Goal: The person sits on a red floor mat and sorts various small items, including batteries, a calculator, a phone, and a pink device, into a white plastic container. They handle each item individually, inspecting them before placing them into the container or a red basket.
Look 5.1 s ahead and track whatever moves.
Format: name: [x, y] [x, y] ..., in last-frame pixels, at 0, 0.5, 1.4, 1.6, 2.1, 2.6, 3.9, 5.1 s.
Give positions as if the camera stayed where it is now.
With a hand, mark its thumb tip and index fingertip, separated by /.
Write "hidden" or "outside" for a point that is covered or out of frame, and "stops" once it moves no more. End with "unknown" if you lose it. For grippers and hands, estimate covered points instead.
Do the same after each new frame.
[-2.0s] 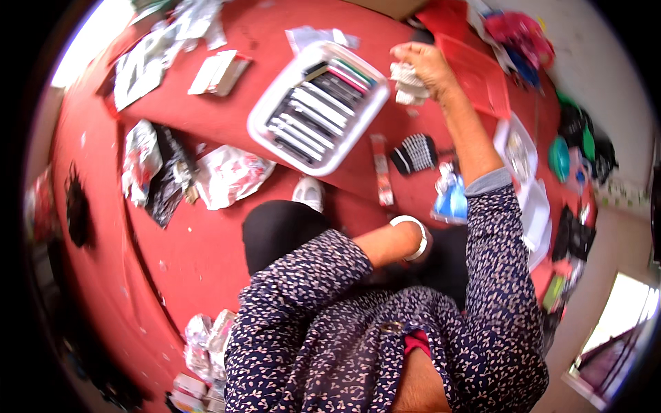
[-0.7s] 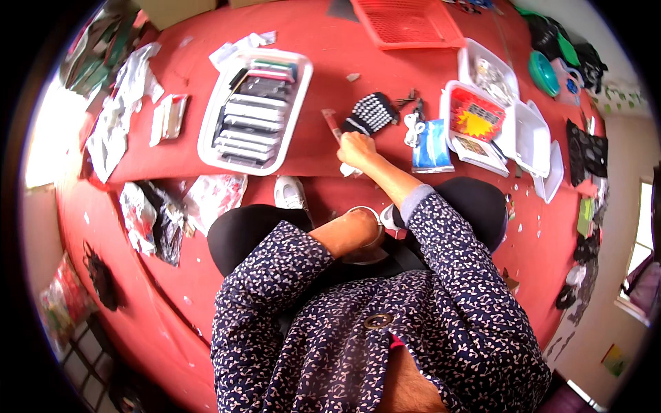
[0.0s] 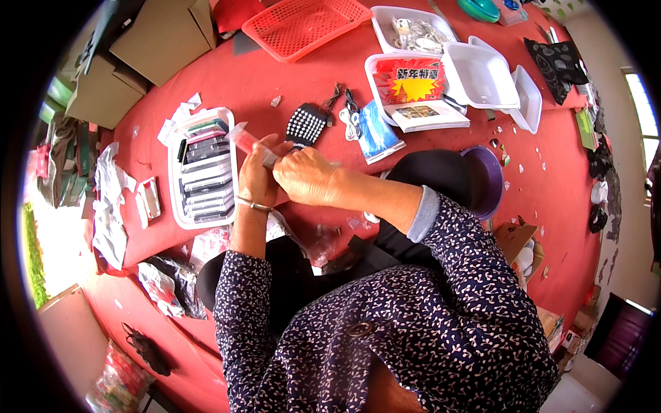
crumpled white cloth: [302, 165] [293, 143] [305, 206] [320, 145] [257, 158] [252, 167] hidden [308, 146]
long red and white packet: [258, 149] [297, 205] [244, 157] [254, 152] [232, 160] hidden hidden hidden
left hand: [256, 142]/[274, 134] [301, 164]/[319, 164] [221, 143]/[234, 124] [237, 134]/[253, 119] [262, 171]/[251, 147] [264, 172]/[253, 152] [265, 176]/[289, 158] [299, 124]/[309, 133]
right hand: [282, 177]/[286, 172] [283, 115]/[289, 111] [278, 184]/[275, 176] [292, 118]/[302, 134] [247, 148]/[252, 151] [233, 158]/[246, 150] [274, 187]/[270, 175] [385, 121]/[384, 124]

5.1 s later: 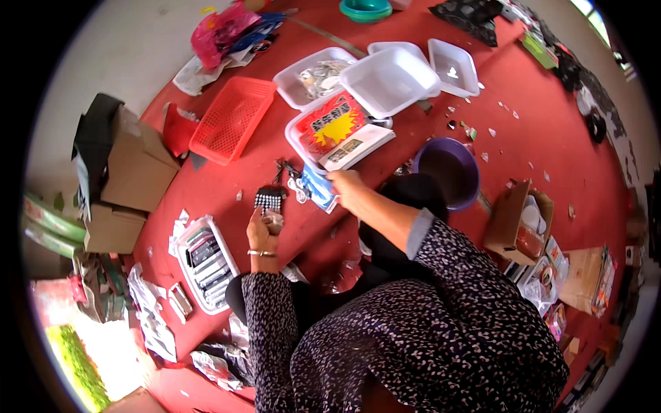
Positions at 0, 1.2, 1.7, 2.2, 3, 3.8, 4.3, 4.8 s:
crumpled white cloth: [273, 221] [262, 234] [262, 238] [271, 238] [273, 237] [276, 238] stops
white booklet with cover picture: [355, 147] [275, 179] [255, 201] [271, 197] stops
empty white plastic tub: [389, 81] [389, 81] [389, 81] [396, 82] [406, 64] stops
stack of red and yellow starburst signs: [332, 125] [332, 125] [332, 125] [332, 125] [332, 125] [334, 132] [338, 130] [348, 146]
left hand: [259, 206]/[269, 211] [230, 199]/[262, 194] [250, 214]/[252, 215] [259, 212]/[263, 214] [263, 213]/[266, 214] stops
right hand: [322, 173]/[324, 175] [290, 182]/[288, 186] [351, 122]/[350, 126] [394, 102]/[398, 108] [413, 96]/[414, 100] [343, 125]/[324, 108] [345, 117]/[336, 116] [366, 146]/[362, 147]

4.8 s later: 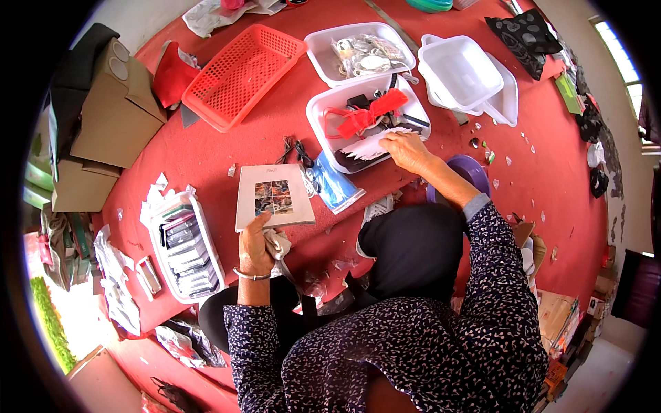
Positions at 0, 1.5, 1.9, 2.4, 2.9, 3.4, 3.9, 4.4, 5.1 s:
crumpled white cloth: [277, 245] [276, 245] [275, 246] [271, 245] [269, 242] [275, 217] [292, 236] [256, 255] [249, 264]
white booklet with cover picture: [274, 196] [271, 198] [271, 198] [263, 198] [258, 198] [262, 175] [266, 191] [268, 250] [268, 250]
stack of red and yellow starburst signs: [374, 145] [385, 127] [371, 122] [386, 108] [425, 58] [307, 108] [292, 124] [263, 182] [246, 186]
left hand: [267, 213]/[268, 209] [265, 213]/[267, 212] [265, 214]/[267, 212] [260, 212]/[262, 210] [257, 209]/[259, 207] [257, 186]/[268, 190] [279, 215]/[288, 219] [249, 210]/[262, 204] [231, 224]/[239, 212]
right hand: [392, 148]/[388, 148] [411, 126]/[405, 124] [377, 116]/[374, 109] [396, 99]/[396, 92] [433, 53]/[434, 47] [323, 95]/[322, 83] [297, 118]/[294, 100] [266, 157]/[261, 146] [265, 137]/[251, 127]

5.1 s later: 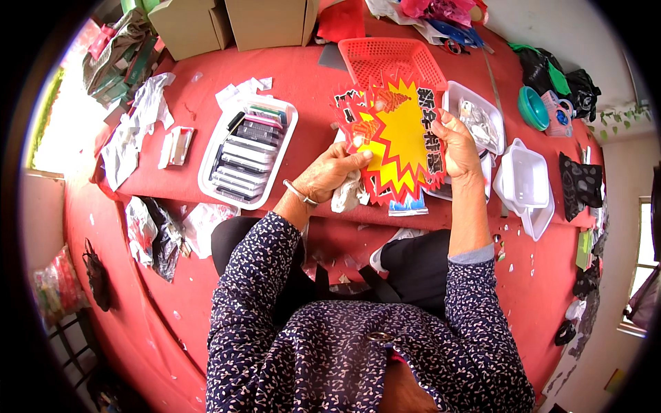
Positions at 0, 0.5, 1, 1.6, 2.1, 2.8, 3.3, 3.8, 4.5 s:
left hand: [368, 152]/[376, 150] [361, 142]/[369, 141] [370, 145]/[379, 151] [366, 132]/[385, 142] [362, 134]/[378, 144] [363, 134]/[374, 132] [376, 167]/[384, 148] [373, 157]/[381, 144] [378, 158]/[386, 162]
right hand: [434, 123]/[428, 109] [502, 124]/[502, 112] [423, 132]/[426, 124] [434, 131]/[436, 117] [453, 124]/[459, 107] [426, 138]/[428, 129] [431, 134]/[431, 122] [436, 133]/[433, 121] [421, 137]/[427, 119]

